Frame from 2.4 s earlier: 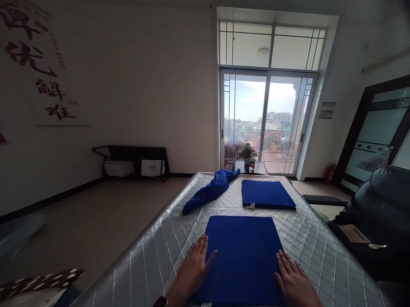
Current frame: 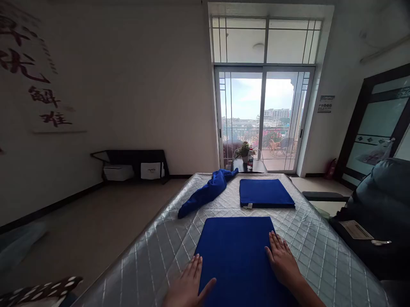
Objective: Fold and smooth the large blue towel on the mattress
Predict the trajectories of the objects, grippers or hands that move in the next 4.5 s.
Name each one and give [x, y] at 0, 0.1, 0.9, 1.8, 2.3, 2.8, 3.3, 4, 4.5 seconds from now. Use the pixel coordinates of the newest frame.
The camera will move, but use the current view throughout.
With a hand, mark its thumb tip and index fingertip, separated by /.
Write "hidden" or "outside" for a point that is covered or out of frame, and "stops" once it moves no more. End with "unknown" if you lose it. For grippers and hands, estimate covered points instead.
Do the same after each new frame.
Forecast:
left hand: [214, 279]/[203, 257] [232, 269]/[220, 247] [215, 245]/[208, 230] [215, 243]/[207, 231] [216, 241]/[206, 230] [276, 231]/[272, 221] [219, 227]/[217, 218] [218, 226]/[211, 217] [220, 223]/[208, 217]
right hand: [266, 249]/[269, 235] [267, 249]/[269, 235] [268, 249]/[269, 235] [264, 230]/[266, 219] [264, 230]/[267, 219] [267, 234]/[265, 221] unknown

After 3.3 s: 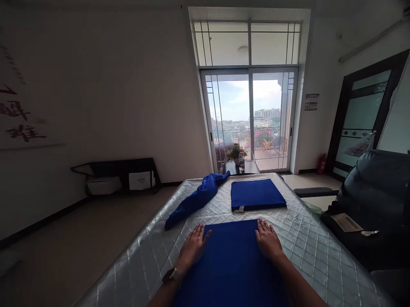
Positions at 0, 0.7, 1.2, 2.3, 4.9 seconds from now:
left hand: [209, 235]/[207, 225] [208, 234]/[201, 225] stops

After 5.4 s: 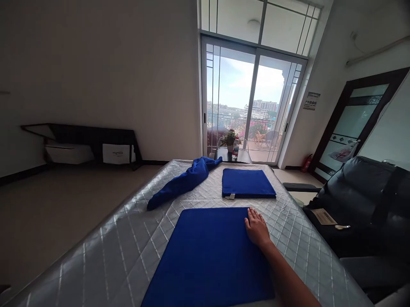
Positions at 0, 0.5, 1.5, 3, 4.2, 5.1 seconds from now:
right hand: [246, 219]/[248, 209] [247, 219]/[249, 209] [247, 220]/[249, 210] [248, 230]/[250, 217] [248, 231]/[251, 218] [252, 252]/[253, 235]

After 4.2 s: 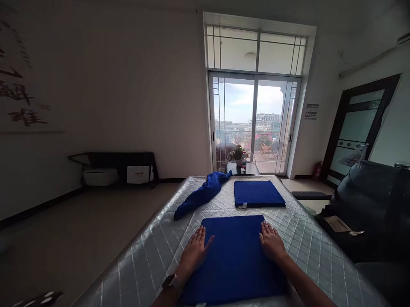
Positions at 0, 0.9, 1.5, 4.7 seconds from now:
folded blue towel: [233, 254] [233, 254] [233, 254] [265, 246]
left hand: [212, 240]/[206, 228] [254, 255]/[249, 239] [219, 263]/[214, 245] [209, 225]/[208, 223]
right hand: [261, 235]/[263, 225] [267, 253]/[266, 239] [267, 260]/[267, 245] [323, 227]/[317, 219]

